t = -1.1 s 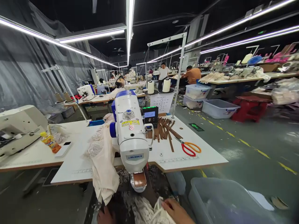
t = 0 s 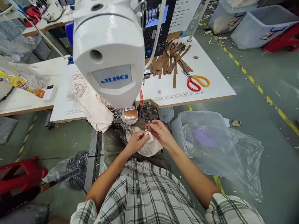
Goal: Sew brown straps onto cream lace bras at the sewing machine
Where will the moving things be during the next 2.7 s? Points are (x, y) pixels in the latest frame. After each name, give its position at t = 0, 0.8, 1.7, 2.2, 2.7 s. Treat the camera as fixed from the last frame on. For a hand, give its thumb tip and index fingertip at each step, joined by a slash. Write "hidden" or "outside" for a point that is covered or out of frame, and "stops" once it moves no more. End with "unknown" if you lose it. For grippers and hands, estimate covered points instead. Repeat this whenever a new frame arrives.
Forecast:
cream lace bra with brown strap: (146, 143) (145, 142) (137, 148) (139, 143) (141, 142)
left hand: (150, 136)/(149, 139) (141, 138)/(140, 141) (145, 143)/(144, 150) (142, 142)/(141, 144) (142, 141)/(140, 141)
right hand: (151, 124)/(153, 123) (145, 136)/(143, 137) (149, 132)/(151, 138) stops

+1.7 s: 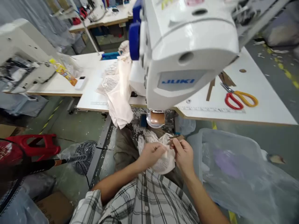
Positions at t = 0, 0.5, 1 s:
cream lace bra with brown strap: (158, 152) (162, 147) (163, 147)
left hand: (166, 150)/(162, 156) (163, 148)/(161, 150) (162, 147)/(159, 146)

